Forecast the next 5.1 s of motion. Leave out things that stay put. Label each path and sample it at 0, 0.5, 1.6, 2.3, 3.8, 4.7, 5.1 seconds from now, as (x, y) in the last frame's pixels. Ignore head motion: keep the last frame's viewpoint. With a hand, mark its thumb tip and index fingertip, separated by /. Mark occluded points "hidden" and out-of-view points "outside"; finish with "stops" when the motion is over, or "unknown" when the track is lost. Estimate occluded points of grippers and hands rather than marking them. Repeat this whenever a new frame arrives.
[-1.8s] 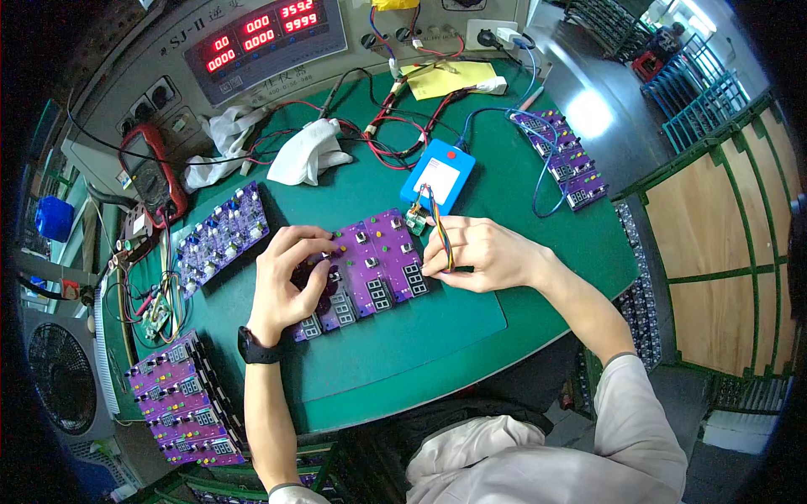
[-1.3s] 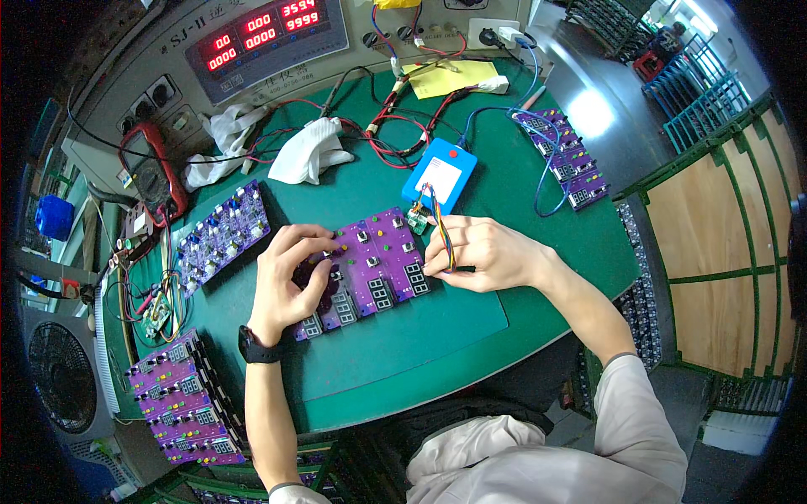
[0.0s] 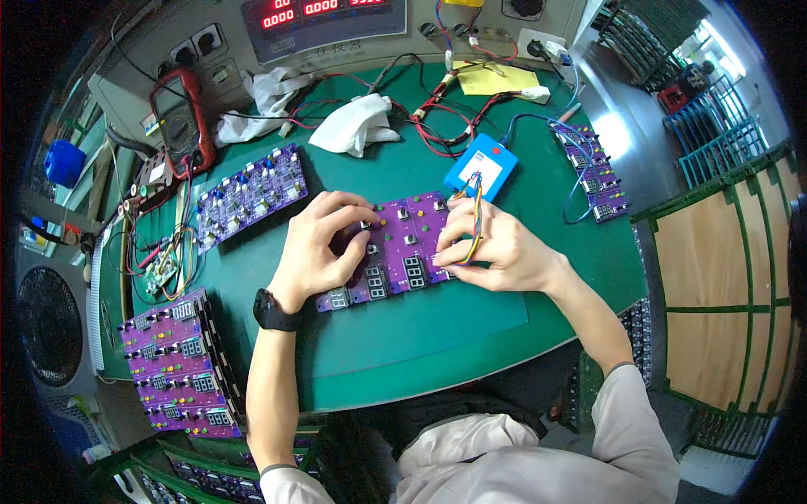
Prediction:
multicolored wire probe cable: (478, 223) (470, 226) (461, 231) (459, 230) (457, 230) (468, 233) (456, 239)
left hand: (363, 236)/(373, 221) (365, 235)/(376, 221) (364, 236)/(374, 222) (363, 241)/(373, 222) (379, 252)/(373, 219) (396, 249)/(384, 223) (400, 249)/(387, 222)
right hand: (451, 272)/(442, 266) (440, 276)/(433, 271) (439, 280)/(429, 272) (440, 279)/(428, 272) (437, 284)/(428, 272) (431, 285)/(425, 276) (424, 289)/(418, 284)

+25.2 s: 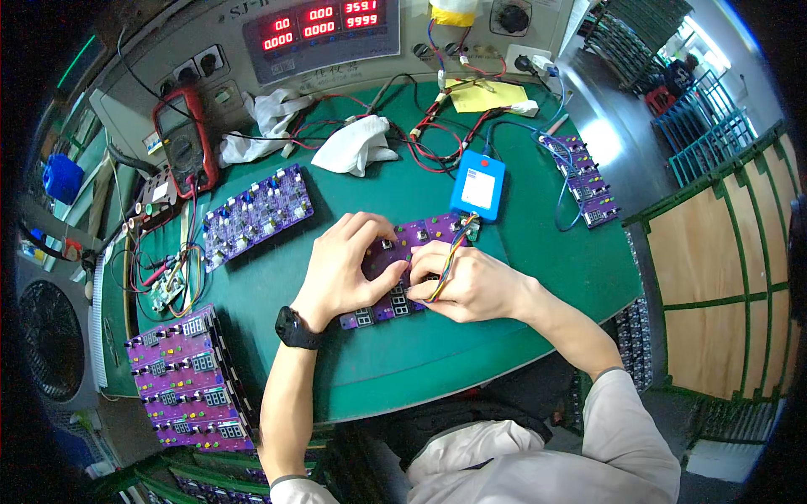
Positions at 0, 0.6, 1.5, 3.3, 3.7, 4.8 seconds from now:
multicolored wire probe cable: (451, 257) (447, 258) (440, 259) (435, 258) stops

